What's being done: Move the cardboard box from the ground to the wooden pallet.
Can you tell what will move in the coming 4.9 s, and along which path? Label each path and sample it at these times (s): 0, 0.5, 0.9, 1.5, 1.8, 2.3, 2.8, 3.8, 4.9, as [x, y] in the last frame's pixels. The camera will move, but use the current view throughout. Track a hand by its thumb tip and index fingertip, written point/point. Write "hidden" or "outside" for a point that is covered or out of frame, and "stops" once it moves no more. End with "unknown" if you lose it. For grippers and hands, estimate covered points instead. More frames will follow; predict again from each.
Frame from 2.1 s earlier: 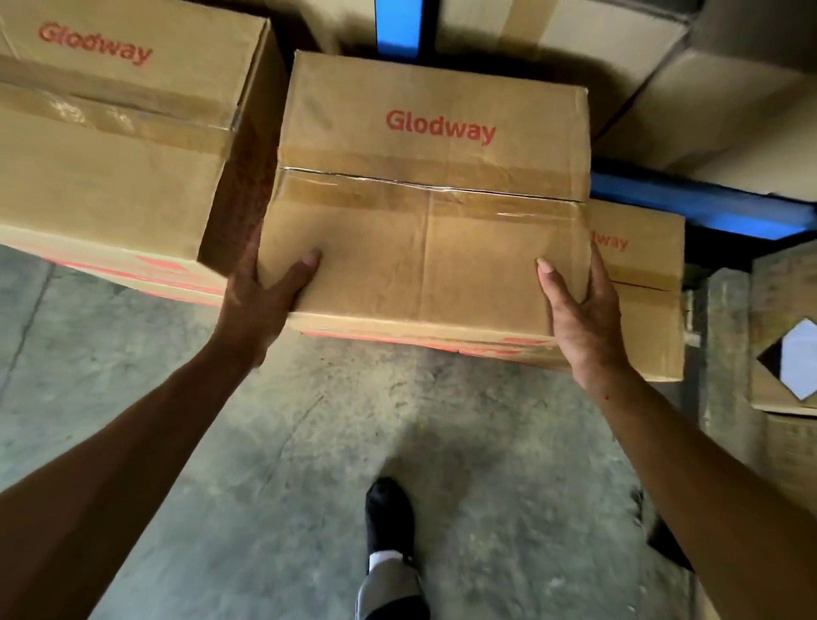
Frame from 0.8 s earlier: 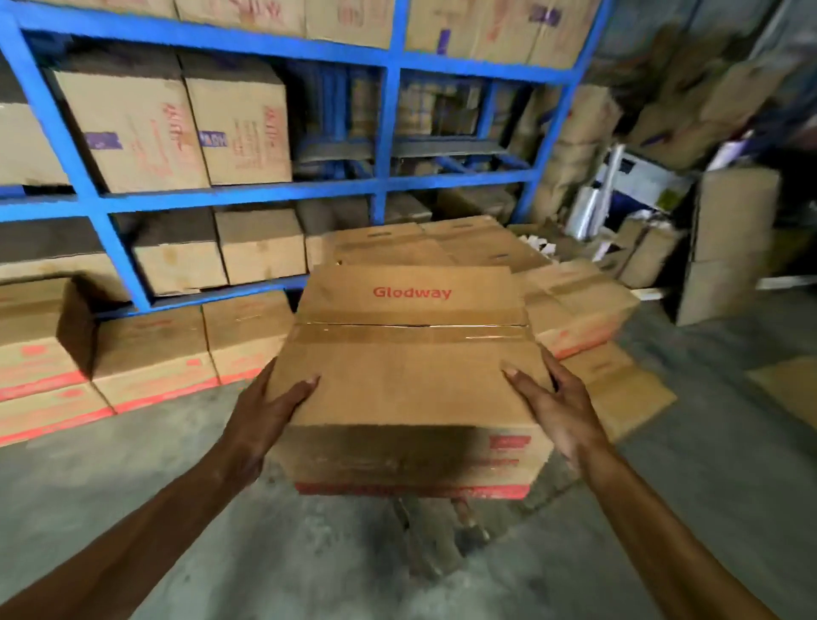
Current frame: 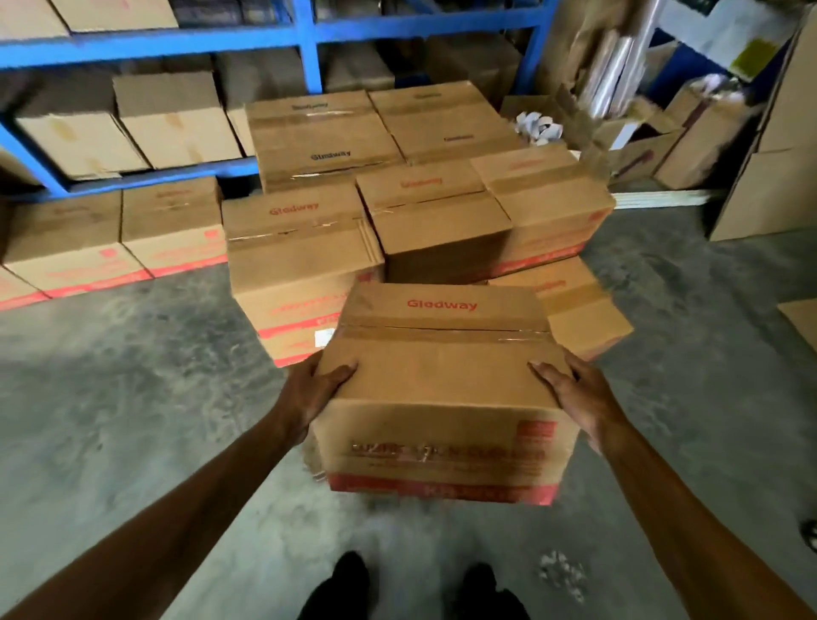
Glodway cardboard box: [440, 390] [469, 342] [455, 334] [468, 342] stops
left hand: [357, 356]/[348, 348] [434, 367]/[413, 357] [433, 370]/[411, 364] [421, 371]/[412, 381] [335, 347]/[313, 341] outside outside outside outside
right hand: [533, 358]/[535, 343] [529, 332]/[529, 319] [504, 339]/[508, 321] [488, 353]/[486, 338] [395, 349]/[389, 321] outside outside outside outside

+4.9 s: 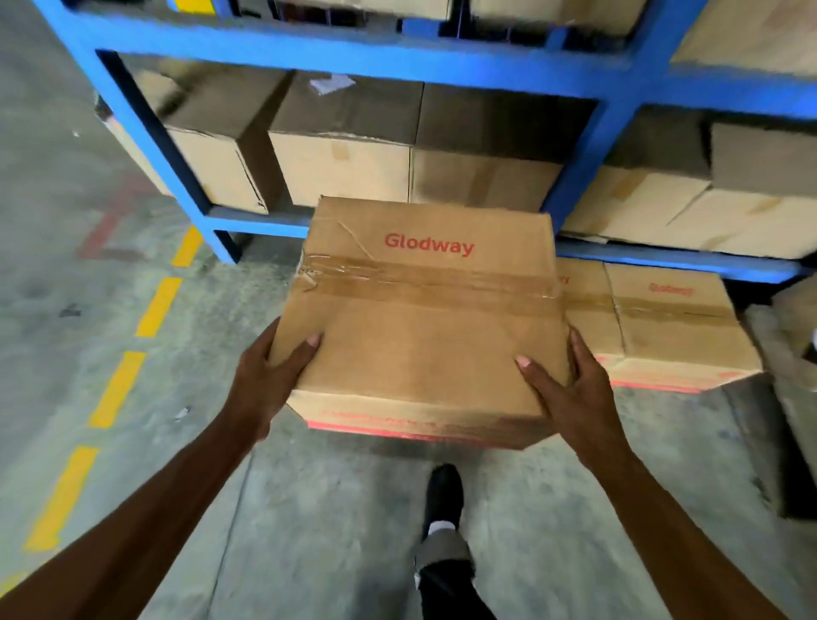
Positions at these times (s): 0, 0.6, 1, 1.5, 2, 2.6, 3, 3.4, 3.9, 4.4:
Glodway cardboard box: [428, 320] outside hidden hidden outside outside outside stops

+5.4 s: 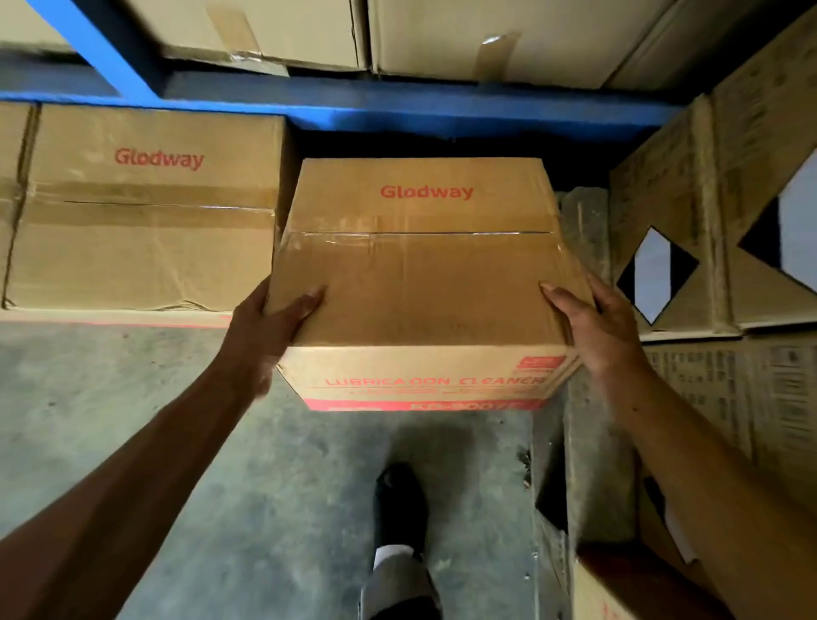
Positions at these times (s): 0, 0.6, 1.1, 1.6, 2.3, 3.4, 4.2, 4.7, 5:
Glodway cardboard box: [425, 281] hidden hidden hidden hidden outside outside stops

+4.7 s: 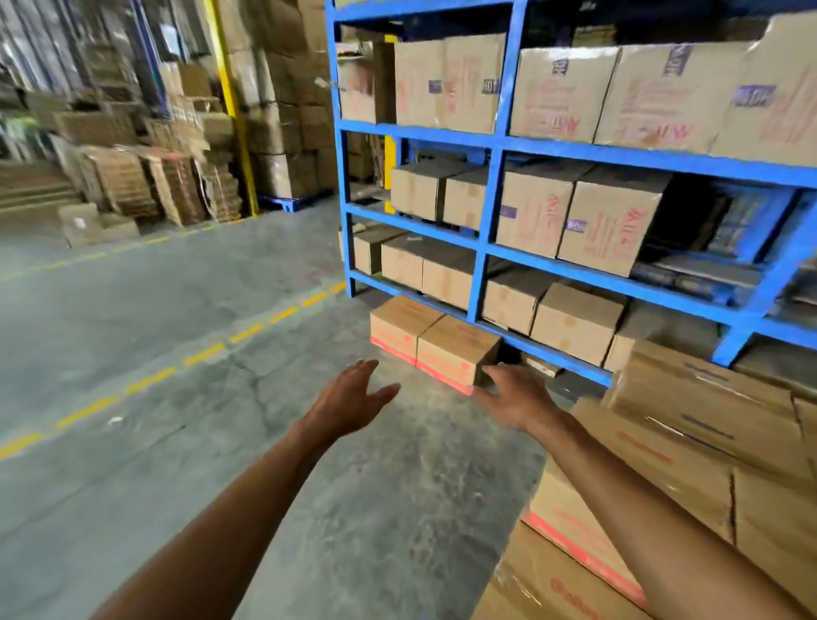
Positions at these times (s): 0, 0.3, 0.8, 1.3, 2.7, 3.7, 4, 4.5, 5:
Glodway cardboard box: [457, 353] [457, 353] [457, 353] [457, 353] [443, 333] [436, 342] [478, 457] outside outside
left hand: [397, 382]/[375, 356] [356, 327]/[343, 317] [391, 281]/[385, 279] [422, 327]/[414, 326] [420, 297]/[417, 298] [394, 278]/[399, 282] [449, 356]/[453, 358] [629, 518]/[611, 511] outside
right hand: [471, 386]/[484, 370] [412, 319]/[423, 315] [424, 292]/[434, 298] [456, 341]/[468, 342] [465, 309]/[472, 309] [459, 328]/[494, 336] [553, 487]/[583, 495] outside outside

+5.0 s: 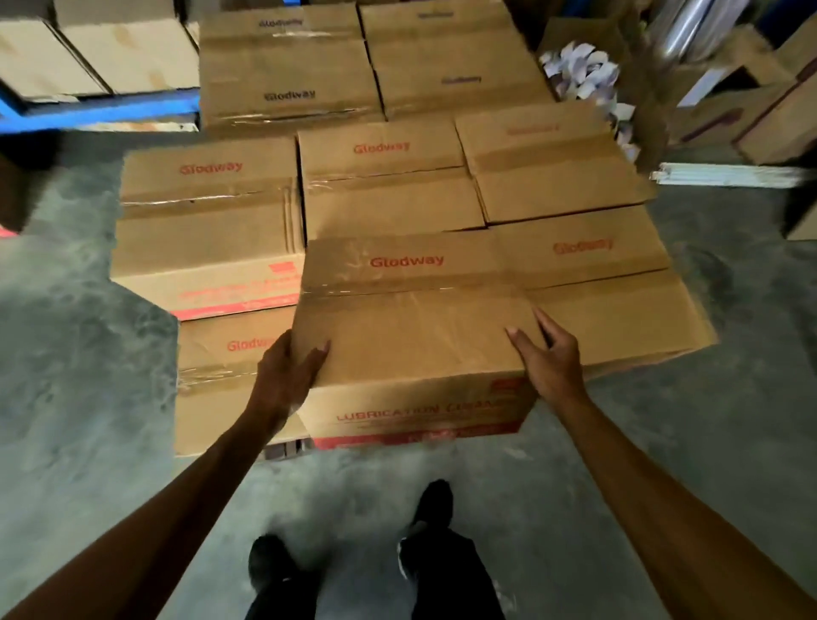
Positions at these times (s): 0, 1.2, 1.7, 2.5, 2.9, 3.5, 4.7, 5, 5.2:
Glodway cardboard box: [411, 335] [501, 317] stops
left hand: [328, 341]/[315, 333] [47, 408]/[36, 371] outside outside outside outside outside outside outside
right hand: [509, 328]/[534, 307] [158, 368]/[195, 327] outside outside outside outside outside outside outside

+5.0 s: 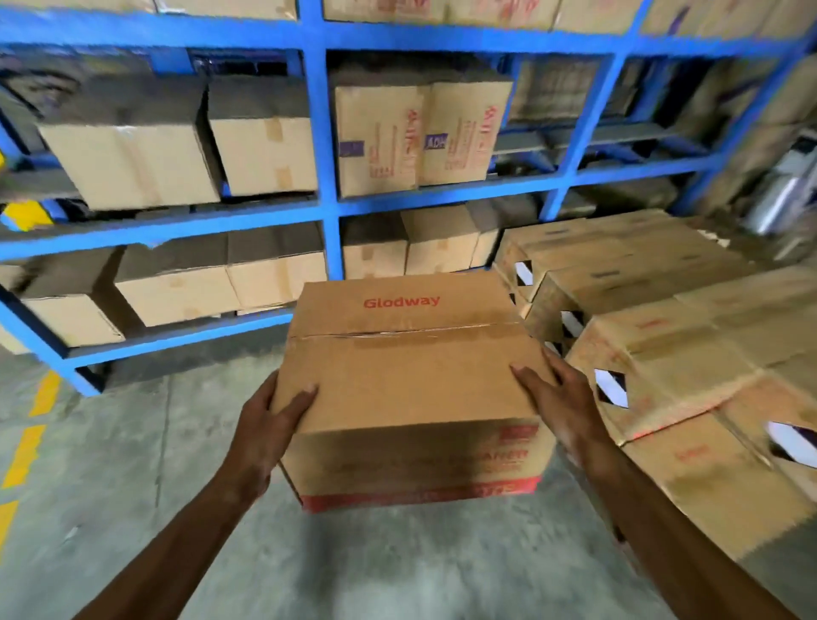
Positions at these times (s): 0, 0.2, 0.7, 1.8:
Glodway cardboard box: [411, 384] [529, 420] [758, 527] [714, 471]
left hand: [314, 380]/[294, 359] [497, 438]/[456, 411] [797, 493]/[731, 474] outside/[778, 497]
right hand: [518, 364]/[524, 344] [722, 439]/[717, 411] outside outside

